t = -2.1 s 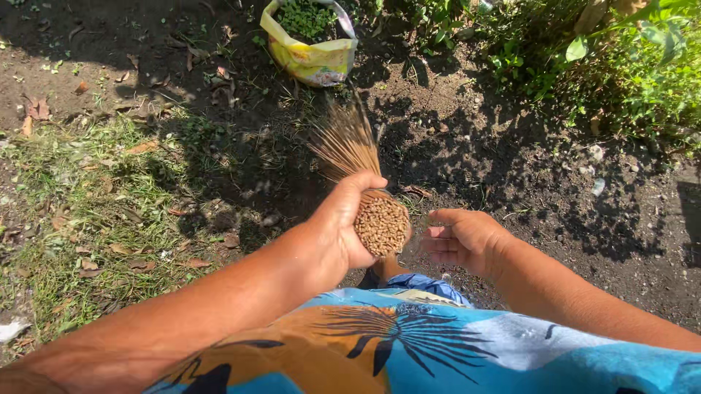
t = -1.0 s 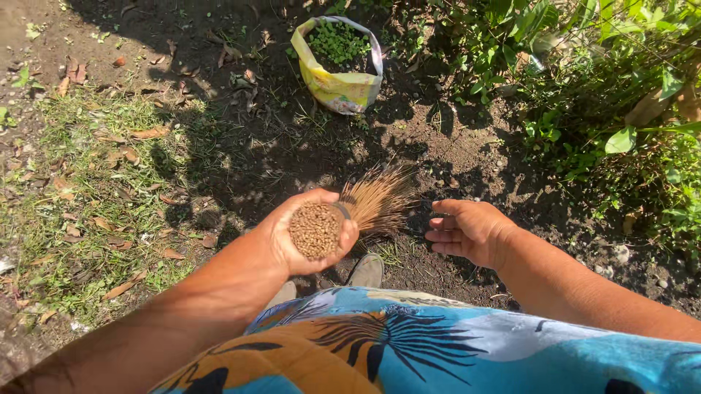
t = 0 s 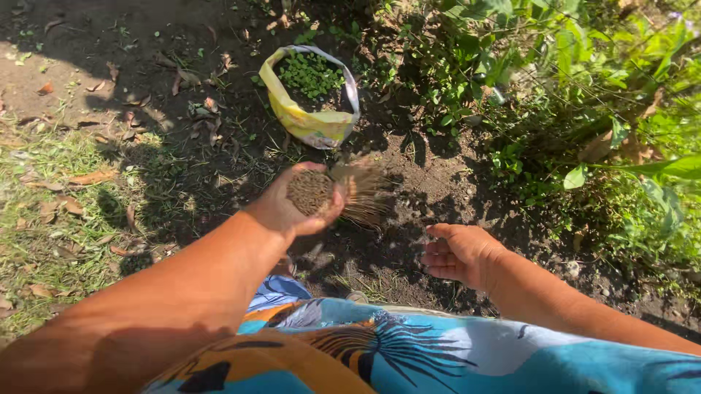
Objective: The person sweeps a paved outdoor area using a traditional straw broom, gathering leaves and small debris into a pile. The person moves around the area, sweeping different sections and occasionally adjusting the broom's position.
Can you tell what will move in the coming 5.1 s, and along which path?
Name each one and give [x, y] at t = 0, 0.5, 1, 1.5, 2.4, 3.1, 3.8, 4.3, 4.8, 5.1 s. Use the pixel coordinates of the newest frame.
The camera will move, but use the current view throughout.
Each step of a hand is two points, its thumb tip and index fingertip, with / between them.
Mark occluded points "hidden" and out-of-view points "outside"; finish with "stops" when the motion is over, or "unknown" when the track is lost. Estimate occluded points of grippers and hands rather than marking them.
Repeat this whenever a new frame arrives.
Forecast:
straw broom: [334, 190] [70, 103] [24, 94] [95, 82] outside outside outside outside outside outside
left hand: [320, 164]/[329, 178] [88, 109]/[105, 123] [64, 105]/[74, 111] [94, 64]/[110, 77] outside/[66, 5] outside outside outside outside outside
right hand: [434, 228]/[426, 232] [328, 154]/[328, 163] [297, 118]/[300, 128] [205, 68]/[218, 84] outside outside outside outside outside outside

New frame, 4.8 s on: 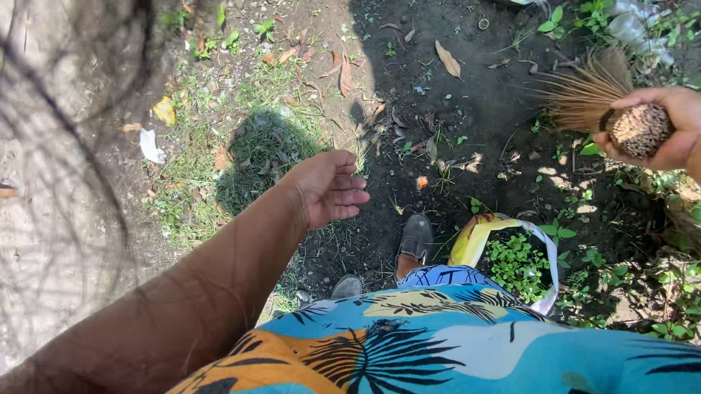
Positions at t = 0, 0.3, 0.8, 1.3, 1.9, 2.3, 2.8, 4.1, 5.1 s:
straw broom: [608, 109] [506, 113] [549, 216] [448, 215] [297, 213] [172, 319] [230, 336] [324, 111] [197, 317]
pile of grass clippings and dry leaves: [250, 137] [250, 137] [250, 137] [250, 137] [250, 137] [250, 137] [250, 137] [250, 137] [231, 192]
left hand: [354, 156]/[356, 170] [337, 171]/[342, 185] [312, 198]/[319, 211] [274, 229]/[286, 237] [206, 269]/[222, 275] [174, 301]/[198, 300] [177, 376]/[193, 379] [224, 346]/[241, 344] outside
right hand: [613, 107]/[608, 122] [574, 124]/[530, 134] [542, 196]/[535, 202] [481, 235]/[462, 235] [310, 227]/[311, 231] [180, 339]/[191, 329] [233, 315]/[245, 335] [334, 150]/[337, 151] [221, 339]/[227, 335]

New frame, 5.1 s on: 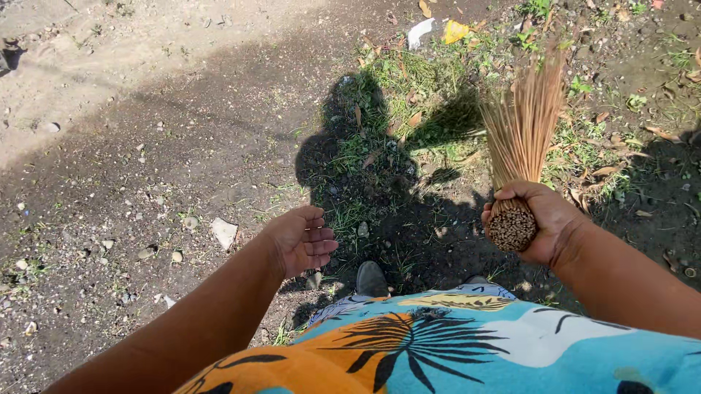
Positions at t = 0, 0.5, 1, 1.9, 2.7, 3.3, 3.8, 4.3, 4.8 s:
straw broom: [519, 164] [401, 180] [469, 83] [332, 47] [453, 25] outside outside [462, 11] outside
white paper scrap: [419, 33] [419, 33] [419, 33] [419, 33] [419, 33] [419, 33] [454, 0] [445, 19] [445, 19]
blue and white plastic bag: hidden hidden hidden hidden hidden outside outside [452, 30] [461, 10]
pile of grass clippings and dry leaves: [438, 120] [459, 104] [459, 104] [459, 104] [459, 104] [520, 74] [575, 34] [544, 93] [544, 93]
left hand: [320, 210]/[324, 221] [302, 187]/[306, 200] [452, 73]/[466, 117] [356, 41]/[354, 57] [460, 17]/[455, 29] outside outside [469, 7]/[466, 18] outside/[442, 9]
right hand: [499, 194]/[497, 196] [426, 171]/[415, 190] [480, 64]/[467, 91] [496, 25]/[488, 46] outside/[594, 17] [645, 2]/[628, 19] [633, 42]/[620, 56] [617, 48]/[611, 56] [559, 56]/[550, 67]

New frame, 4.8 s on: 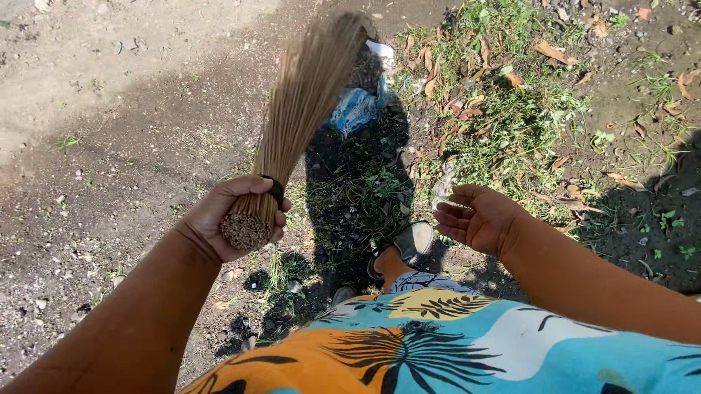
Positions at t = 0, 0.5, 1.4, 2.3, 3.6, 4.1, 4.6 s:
straw broom: [279, 159] [377, 152] [312, 290] [400, 298] [273, 393] [320, 382] outside
blue and white plastic bag: [355, 109] [359, 97] [389, 109] stops
left hand: [267, 182]/[274, 190] [381, 161]/[376, 165] [310, 301]/[309, 307] [390, 315]/[392, 320] outside outside [295, 390]/outside
right hand: [459, 187]/[451, 197] [511, 218]/[503, 223] [455, 301]/[447, 310] [529, 306]/[520, 315] [436, 302]/[434, 311] [447, 308]/[446, 317] [447, 311]/[444, 319]

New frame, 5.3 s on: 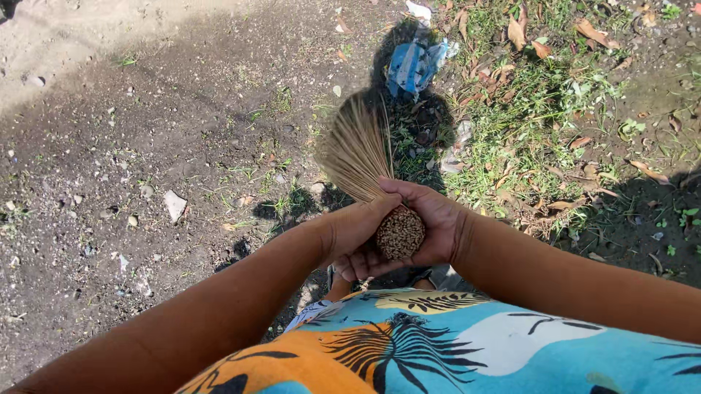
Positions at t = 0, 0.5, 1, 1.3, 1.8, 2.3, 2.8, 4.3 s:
straw broom: [378, 188] [595, 163] [505, 202] [690, 167] [622, 211] outside [518, 151] [566, 61]
clear crumpled plastic bag: [457, 148] [457, 148] [457, 148] [554, 113] outside stops
pile of grass clippings and dry leaves: [526, 109] [528, 113] [607, 104] [608, 103] [574, 83] stops
left hand: [399, 196]/[395, 249] [420, 180]/[406, 191] [438, 196]/[427, 200] [455, 186]/[441, 188] [496, 196]/[478, 199] [531, 178]/[510, 183] [467, 158]/[453, 164] [420, 128]/[412, 148]
right hand: [383, 180]/[353, 226] [586, 170]/[574, 173] [535, 207]/[500, 216] outside/[696, 185] [646, 225]/[610, 227] outside [528, 171]/[507, 177] [528, 81]/[528, 88]

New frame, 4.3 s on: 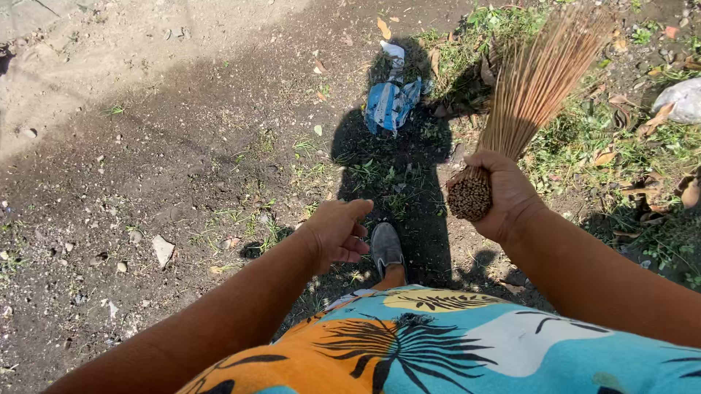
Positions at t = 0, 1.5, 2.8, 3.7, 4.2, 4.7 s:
straw broom: [504, 137] [290, 223] [243, 110] [418, 82] outside outside
white paper scrap: [393, 53] [393, 53] [393, 53] outside [587, 26] [587, 26]
left hand: [369, 203]/[367, 216] [285, 231]/[296, 234] [250, 91]/[262, 94] [439, 86]/[436, 96] outside outside
right hand: [470, 155]/[473, 159] [474, 215]/[466, 223] [481, 117]/[470, 132] [581, 141]/[560, 152] outside/[689, 300] outside/[697, 347]

